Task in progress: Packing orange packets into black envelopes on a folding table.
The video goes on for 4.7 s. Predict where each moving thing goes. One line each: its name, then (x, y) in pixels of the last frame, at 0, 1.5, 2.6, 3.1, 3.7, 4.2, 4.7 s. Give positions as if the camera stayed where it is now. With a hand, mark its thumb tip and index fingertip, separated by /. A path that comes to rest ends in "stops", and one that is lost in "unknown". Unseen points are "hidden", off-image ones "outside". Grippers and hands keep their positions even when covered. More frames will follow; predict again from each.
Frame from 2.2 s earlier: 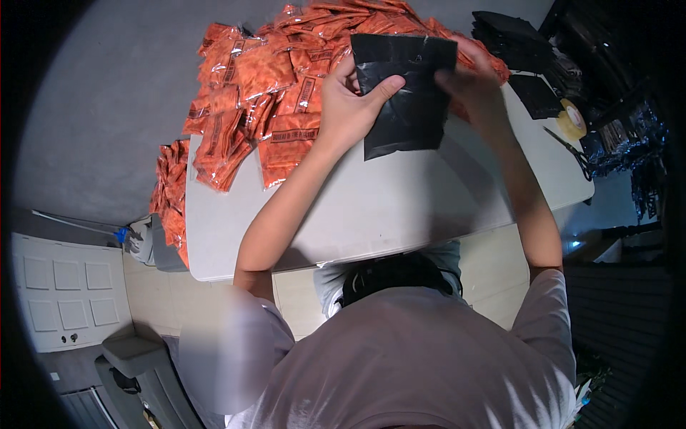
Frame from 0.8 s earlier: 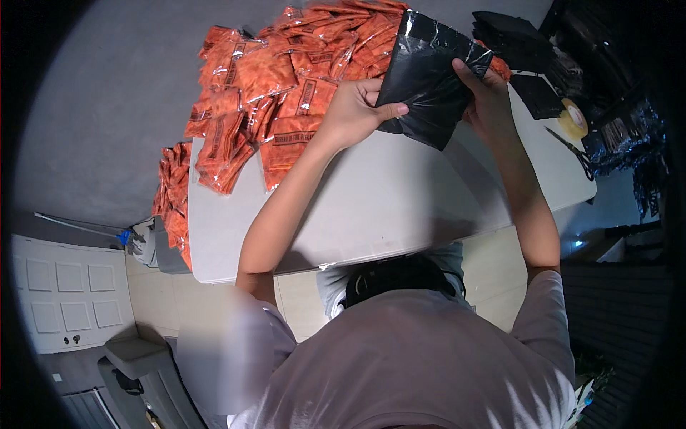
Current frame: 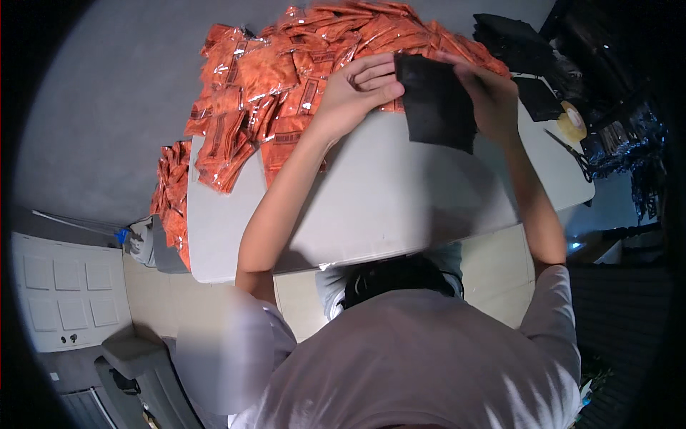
black plastic envelope: (437, 102) (388, 165) (389, 162) (402, 157) (393, 169) stops
left hand: (402, 87)/(392, 57) (360, 151)/(363, 138) (350, 148)/(355, 117) (374, 160)/(382, 132) (381, 175)/(370, 140) stops
right hand: (474, 62)/(457, 49) (380, 144)/(381, 128) (372, 165)/(365, 130) (384, 158)/(391, 127) (386, 179)/(375, 139) (386, 174)/(381, 131) (379, 175)/(373, 132)

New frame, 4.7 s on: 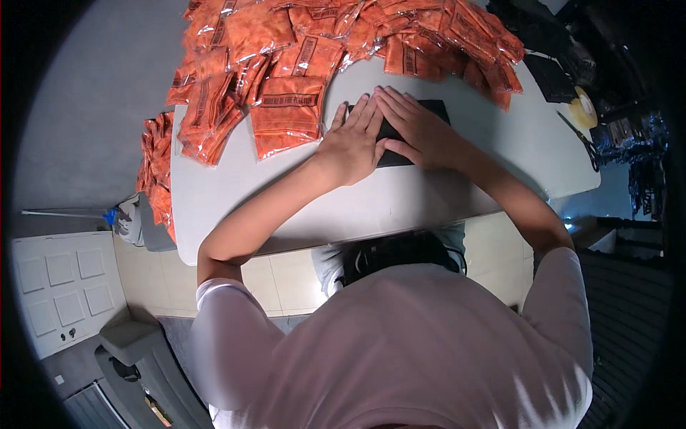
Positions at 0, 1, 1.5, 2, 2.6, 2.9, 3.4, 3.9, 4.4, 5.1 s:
black plastic envelope: (399, 133) (382, 119) (384, 109) (383, 105) (388, 128) (386, 124) (384, 134) (386, 141) (388, 141) (392, 144)
left hand: (384, 142)/(377, 104) (367, 112)/(347, 92) (351, 106)/(341, 105) (359, 103)/(353, 101) (366, 107)/(363, 102) (362, 99)/(358, 92) (363, 107)/(359, 79) (369, 123)/(361, 104) (369, 131)/(375, 117) (383, 144)/(378, 132)
right hand: (384, 143)/(379, 96) (413, 93)/(417, 97) (422, 96)/(428, 102) (411, 105)/(411, 107) (398, 98)/(400, 107) (401, 86)/(405, 92) (400, 105)/(413, 99) (403, 116)/(398, 97) (411, 119)/(411, 116) (429, 125)/(429, 126)

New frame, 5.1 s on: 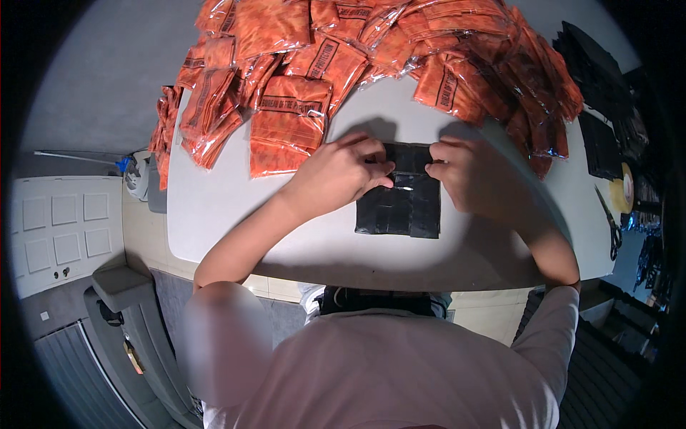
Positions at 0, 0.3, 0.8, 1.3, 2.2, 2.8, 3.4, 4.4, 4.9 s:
black plastic envelope: (399, 191) (398, 192) (389, 196) (386, 200) (385, 203) (389, 190) (394, 193) (400, 185) (400, 183)
strip of clear tape: hidden hidden hidden hidden hidden (312, 276) (311, 275) (346, 235) (427, 69)
left hand: (389, 189)/(389, 171) (387, 190)/(385, 174) (371, 193)/(360, 180) (367, 216)/(362, 189) (300, 229)/(299, 217) (304, 279)/(311, 282) (301, 277)/(304, 283) (335, 262)/(329, 245) (381, 185)/(390, 85)
right hand: (448, 179)/(447, 180) (401, 143)/(382, 124) (380, 197)/(362, 143) (371, 231)/(358, 147) (375, 196)/(356, 149) (401, 222)/(410, 179) (413, 168)/(414, 124) (377, 254)/(374, 245) (439, 140)/(441, 74)

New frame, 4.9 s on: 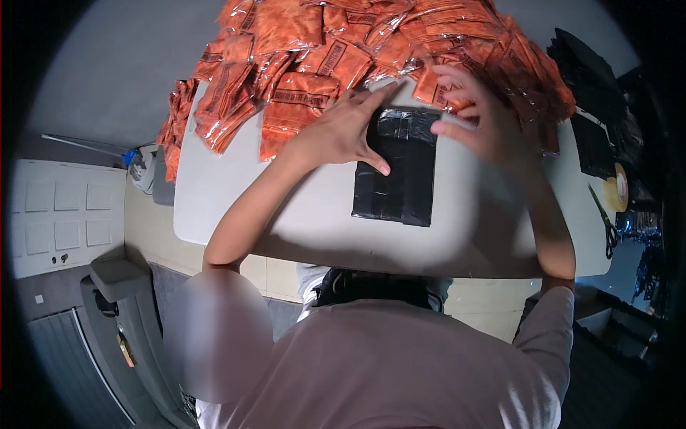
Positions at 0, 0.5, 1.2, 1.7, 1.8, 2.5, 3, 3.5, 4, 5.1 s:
black plastic envelope: (399, 166) (397, 180) (394, 182) (394, 182) (392, 181) (395, 176) stops
strip of clear tape: (424, 66) (422, 120) (387, 118) (400, 164) (404, 165) (412, 152) (397, 168) (391, 180) (393, 180) (396, 174)
left hand: (382, 174)/(392, 83) (392, 176)/(395, 143) (386, 180)/(387, 153) (378, 196)/(383, 163) (376, 196)/(381, 164) (377, 198)/(385, 161) (376, 196)/(382, 162) (375, 195)/(379, 166) (386, 191)/(380, 165) (388, 183)/(378, 166)
right hand: (435, 129)/(437, 72) (437, 162)/(420, 118) (385, 114)/(413, 154) (383, 143)/(411, 162) (391, 153)/(412, 164) (419, 145)/(433, 134) (408, 157)/(409, 156) (401, 168)/(404, 168) (400, 167)/(402, 168) (398, 159)/(398, 158)

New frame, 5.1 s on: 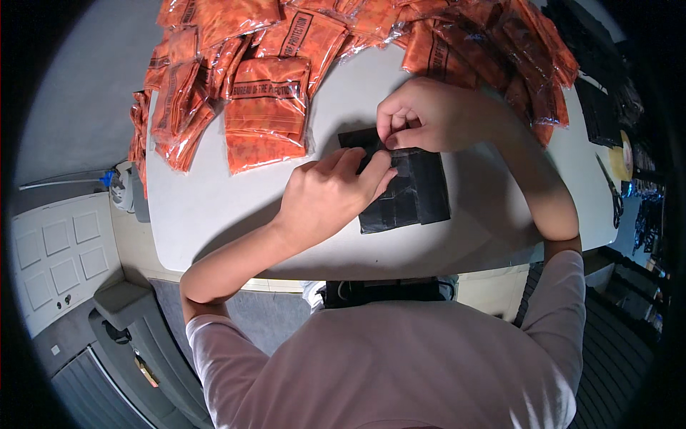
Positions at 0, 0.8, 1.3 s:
left hand: (385, 177)/(371, 160) (389, 180)/(371, 166) (387, 187)/(364, 176)
right hand: (394, 147)/(393, 145) (398, 147)/(396, 143) (397, 146)/(389, 126)

